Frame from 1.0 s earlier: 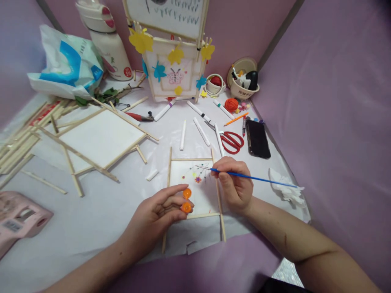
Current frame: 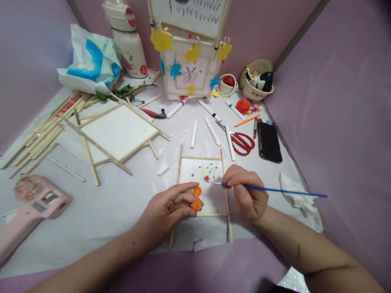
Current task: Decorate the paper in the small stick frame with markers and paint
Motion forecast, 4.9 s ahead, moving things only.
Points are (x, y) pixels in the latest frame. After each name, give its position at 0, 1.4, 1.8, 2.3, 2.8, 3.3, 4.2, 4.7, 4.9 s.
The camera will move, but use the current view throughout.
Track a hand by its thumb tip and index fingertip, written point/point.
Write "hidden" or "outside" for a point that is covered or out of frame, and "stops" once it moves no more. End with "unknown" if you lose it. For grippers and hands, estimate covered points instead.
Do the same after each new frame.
blue paintbrush: (266, 190) (235, 172) (235, 173) (237, 173) (236, 172) (235, 172) (259, 181) (265, 219) (261, 215)
right hand: (236, 186)/(227, 187) (218, 174)/(213, 179) (218, 173)/(213, 179) (218, 175)/(213, 180) (218, 174)/(213, 179) (218, 173)/(214, 180) (232, 178)/(224, 182) (229, 209)/(218, 210) (227, 208)/(216, 210)

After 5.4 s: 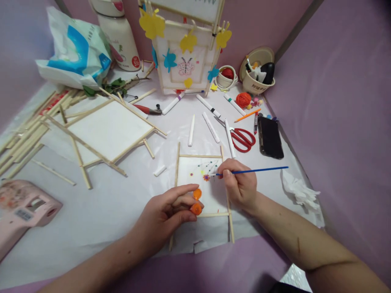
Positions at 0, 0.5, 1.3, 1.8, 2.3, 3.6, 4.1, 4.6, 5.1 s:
blue paintbrush: (249, 171) (240, 171) (239, 170) (239, 171) (238, 170) (277, 227) (272, 225) (254, 174) (242, 175)
right hand: (226, 173)/(220, 178) (220, 172)/(214, 177) (220, 171)/(214, 176) (219, 172)/(214, 178) (219, 172)/(213, 177) (227, 213)/(217, 215) (223, 211)/(213, 212) (228, 174)/(222, 178) (219, 173)/(216, 179)

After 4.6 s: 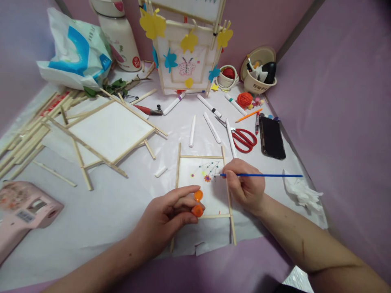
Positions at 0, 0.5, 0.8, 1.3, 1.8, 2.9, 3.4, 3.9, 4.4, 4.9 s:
blue paintbrush: (257, 175) (243, 176) stops
right hand: (229, 175)/(224, 179) (220, 174)/(217, 181) stops

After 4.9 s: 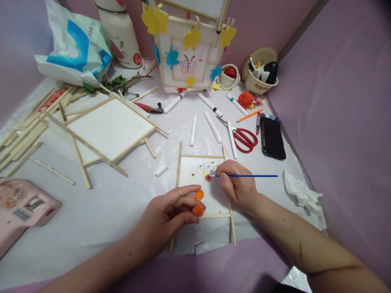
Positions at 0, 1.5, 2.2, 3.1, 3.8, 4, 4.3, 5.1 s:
blue paintbrush: (244, 176) (275, 229) (263, 185) (251, 187) stops
right hand: (222, 174)/(217, 179) (227, 213)/(221, 218) (236, 179)/(227, 179) (223, 182)/(218, 183) stops

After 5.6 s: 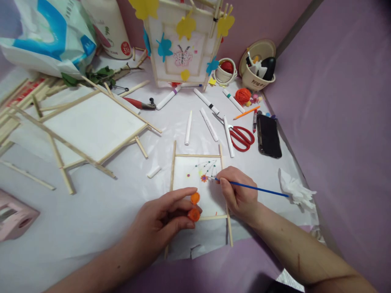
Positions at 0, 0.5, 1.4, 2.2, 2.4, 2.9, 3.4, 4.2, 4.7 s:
blue paintbrush: (249, 187) (277, 223) (262, 182) (247, 182) stops
right hand: (221, 182)/(217, 185) (236, 212)/(224, 208) (231, 181)/(222, 183) (221, 179)/(215, 182) stops

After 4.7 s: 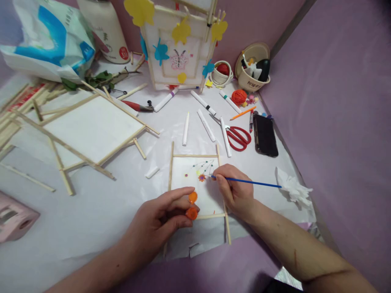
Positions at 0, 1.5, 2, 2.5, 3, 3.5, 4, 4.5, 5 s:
blue paintbrush: (244, 181) (261, 168) (264, 165) (264, 165) (273, 168) (277, 163) (276, 163) (272, 166) (272, 166)
small orange paint pot with flip lid: (192, 207) (161, 187) (134, 193) (125, 187) (122, 185) (122, 188) (122, 184) stops
left hand: (189, 218)/(196, 192) (168, 206)/(155, 168) (142, 208)/(130, 175) (121, 194)/(117, 173) (120, 193)/(116, 174) (120, 193)/(119, 177) (118, 190)/(120, 175) (116, 188)/(120, 174) (122, 190)/(122, 175)
right hand: (218, 178)/(212, 181) (247, 165)/(235, 159) (258, 161)/(239, 158) (257, 161)/(236, 161) (265, 164)/(242, 163) (268, 164)/(244, 165) (268, 164)/(244, 168) (271, 166)/(246, 167) (270, 165)/(250, 165)

